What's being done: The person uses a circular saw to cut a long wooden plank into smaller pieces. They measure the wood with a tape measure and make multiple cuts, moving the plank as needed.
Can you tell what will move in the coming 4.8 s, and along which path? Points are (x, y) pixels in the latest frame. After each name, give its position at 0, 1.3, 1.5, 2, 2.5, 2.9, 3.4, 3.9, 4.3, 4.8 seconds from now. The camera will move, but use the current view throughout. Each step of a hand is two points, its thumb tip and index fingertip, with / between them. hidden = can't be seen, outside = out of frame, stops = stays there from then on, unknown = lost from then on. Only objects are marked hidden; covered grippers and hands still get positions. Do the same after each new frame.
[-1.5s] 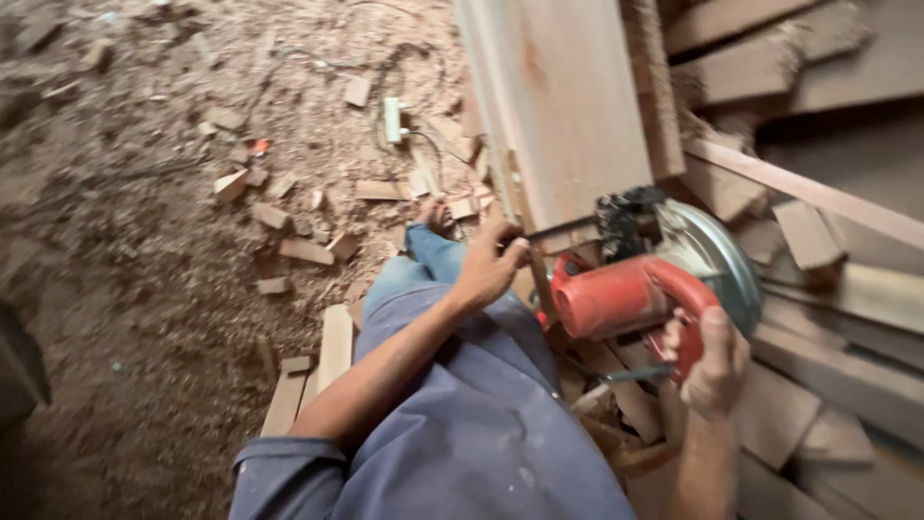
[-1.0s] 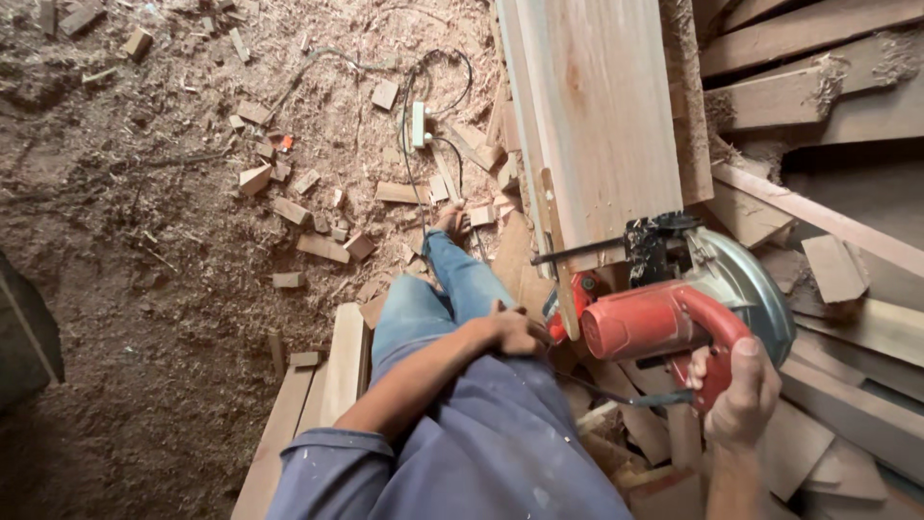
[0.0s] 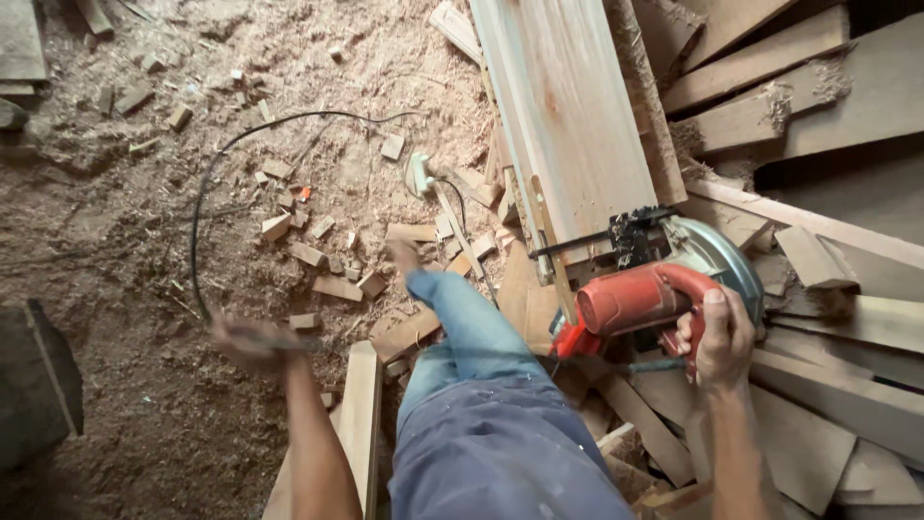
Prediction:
red and silver circular saw: (661, 286) (688, 239) (689, 240) (695, 247) (676, 245) (681, 245) (680, 242) (675, 244) (673, 248) (675, 257)
black power cord: (310, 347) (481, 310) (558, 290) stops
left hand: (249, 304)/(236, 304) (467, 264)/(458, 266) (541, 228)/(540, 224) (569, 232)/(564, 211) (562, 231)/(555, 208) (563, 229)/(557, 206) (560, 226)/(554, 203) (558, 226)/(549, 201) (555, 228)/(545, 202) (562, 219)/(557, 219)
right hand: (717, 290)/(694, 288) (733, 247)/(709, 258) (738, 250)/(716, 257) (750, 246)/(721, 256) (733, 248)/(704, 256) (734, 246)/(704, 257) (732, 241)/(705, 255) (726, 242)/(701, 257) (722, 244)/(698, 261) (720, 258)/(701, 269)

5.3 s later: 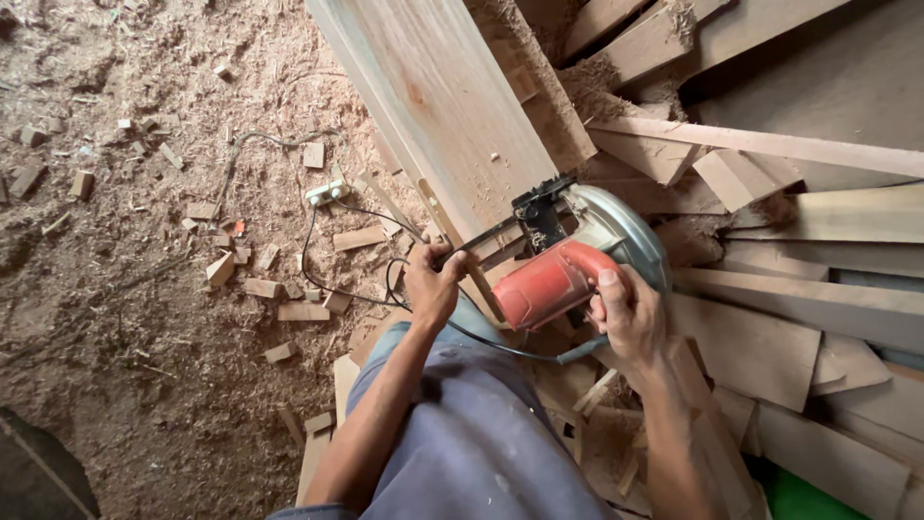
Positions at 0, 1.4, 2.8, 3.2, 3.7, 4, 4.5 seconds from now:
red and silver circular saw: (572, 269) (573, 261) (529, 206) (529, 186) (531, 174) (527, 173) (518, 175)
left hand: (461, 252)/(449, 252) (459, 246)/(448, 244) (421, 200)/(415, 198) (420, 182)/(414, 180) (419, 169)/(414, 167) (416, 169)/(412, 166) (412, 166)/(407, 165)
right hand: (606, 273)/(594, 288) (609, 266)/(592, 268) (564, 198)/(557, 219) (560, 177)/(554, 197) (557, 161)/(553, 186) (551, 157)/(549, 183) (544, 158)/(544, 184)

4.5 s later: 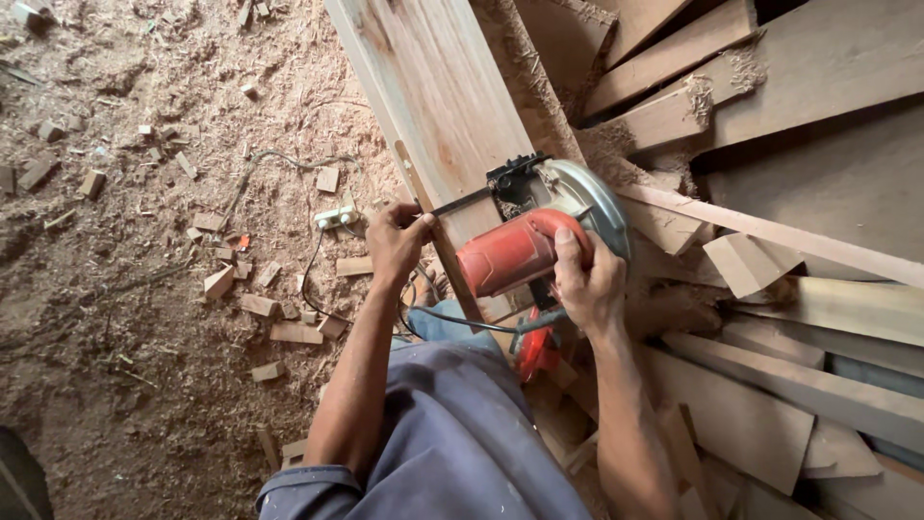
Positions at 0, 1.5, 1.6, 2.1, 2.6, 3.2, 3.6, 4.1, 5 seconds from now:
red and silver circular saw: (534, 238) (517, 225) (520, 223) (530, 220) (549, 248) (553, 339) (557, 347) (550, 351) (539, 341)
left hand: (430, 215)/(424, 213) (415, 200)/(395, 184) (426, 189)/(415, 177) (404, 209)/(401, 206) (422, 227)/(419, 216) (478, 268)/(481, 247) (479, 276)/(484, 252) (468, 281)/(477, 257) (511, 260)/(480, 265)
right hand: (564, 231)/(561, 253) (538, 214)/(540, 218) (532, 218)/(541, 216) (543, 238)/(552, 213) (561, 286)/(579, 251) (560, 393)/(584, 351) (565, 405)/(591, 360) (558, 414)/(578, 362) (536, 406)/(549, 351)

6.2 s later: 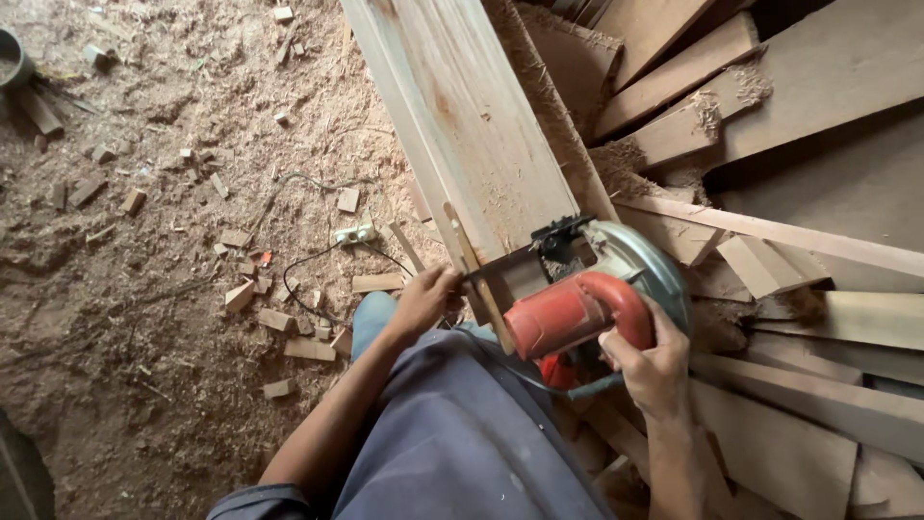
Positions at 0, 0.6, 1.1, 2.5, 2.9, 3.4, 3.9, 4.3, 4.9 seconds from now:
red and silver circular saw: (592, 296) (590, 280) (602, 279) (593, 289) (588, 288) (582, 286) (591, 301) stops
black power cord: (484, 354) (484, 354) (484, 354) (484, 354) (533, 431) (387, 353) (272, 377) (342, 422) (310, 358)
left hand: (452, 271)/(457, 282) (466, 269)/(468, 252) (475, 280)/(470, 254) (465, 299)/(457, 282) (552, 485)/(573, 469) (372, 358)/(379, 365) (160, 340)/(157, 356) (330, 426)/(320, 444) (274, 314)/(285, 329)
right hand: (608, 333)/(613, 293) (605, 313)/(611, 293) (637, 306)/(625, 289) (645, 290)/(609, 293) (645, 295)/(619, 308) (636, 291)/(616, 297) (653, 307)/(624, 313) (651, 305)/(631, 322) (642, 309)/(620, 316)

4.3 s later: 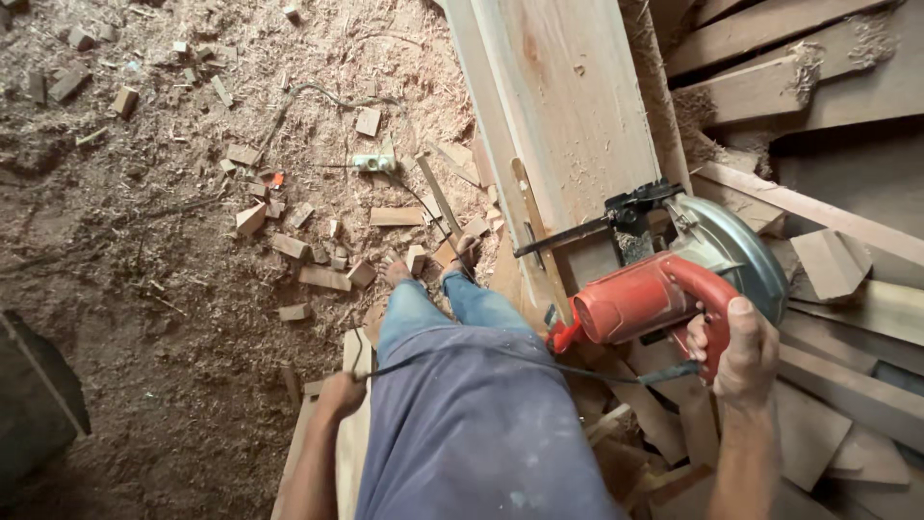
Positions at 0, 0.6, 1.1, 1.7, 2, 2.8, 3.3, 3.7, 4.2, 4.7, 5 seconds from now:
red and silver circular saw: (673, 283) (670, 288) (667, 287) (663, 289) (665, 289) (662, 284) (664, 260) (665, 254) (663, 224) (660, 188) (659, 164)
black power cord: (390, 367) (371, 312) (380, 371) (395, 318) (394, 311) (440, 119) stops
left hand: (370, 362)/(359, 377) (323, 257)/(333, 272) (385, 319)/(400, 333) (395, 311)/(391, 312) (391, 318)/(390, 311) (526, 249)/(522, 224) (529, 225)/(521, 201) (529, 221)/(522, 196) (523, 197)/(514, 171) (521, 189)/(498, 152) (518, 176)/(489, 136)
right hand: (743, 301)/(709, 309) (735, 305)/(699, 303) (738, 305)/(697, 295) (736, 305)/(694, 306) (732, 303)/(694, 306) (723, 301)/(690, 304) (732, 273)/(693, 274) (732, 269)/(699, 275) (730, 233)/(693, 242) (729, 193)/(693, 208) (727, 165)/(690, 184)

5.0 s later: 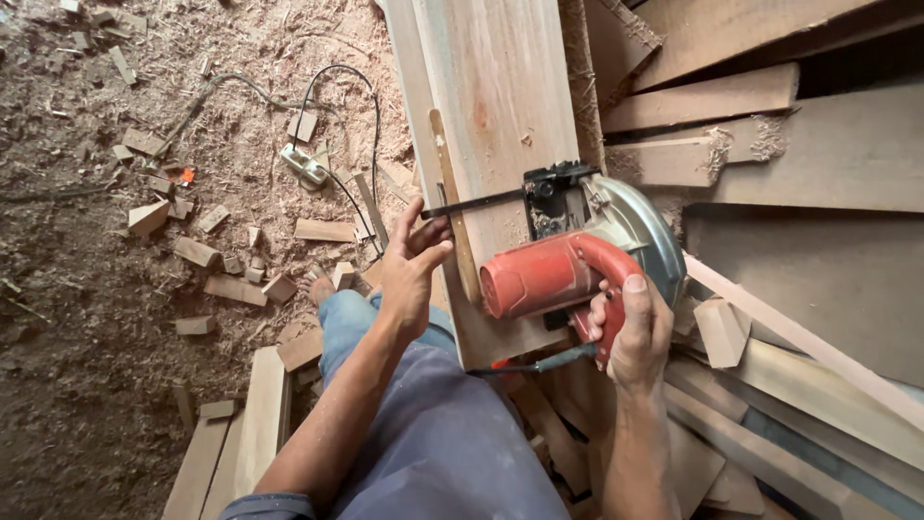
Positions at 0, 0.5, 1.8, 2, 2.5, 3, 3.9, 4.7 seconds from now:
red and silver circular saw: (580, 260) (579, 217) (569, 151) (562, 140) (522, 117) (519, 119) (527, 106) (529, 92)
left hand: (446, 247)/(421, 198) (450, 220)/(424, 169) (438, 155)/(407, 104) (433, 138)/(400, 87) (395, 113)/(359, 59) (423, 213)/(410, 186) (472, 267)/(399, 209) (477, 271)/(421, 213)
right hand: (638, 279)/(605, 284) (641, 232)/(604, 238) (627, 145)/(591, 164) (617, 129)/(583, 155) (571, 94)/(540, 123) (569, 79)/(538, 114) (564, 65)/(527, 78) (568, 54)/(528, 71)

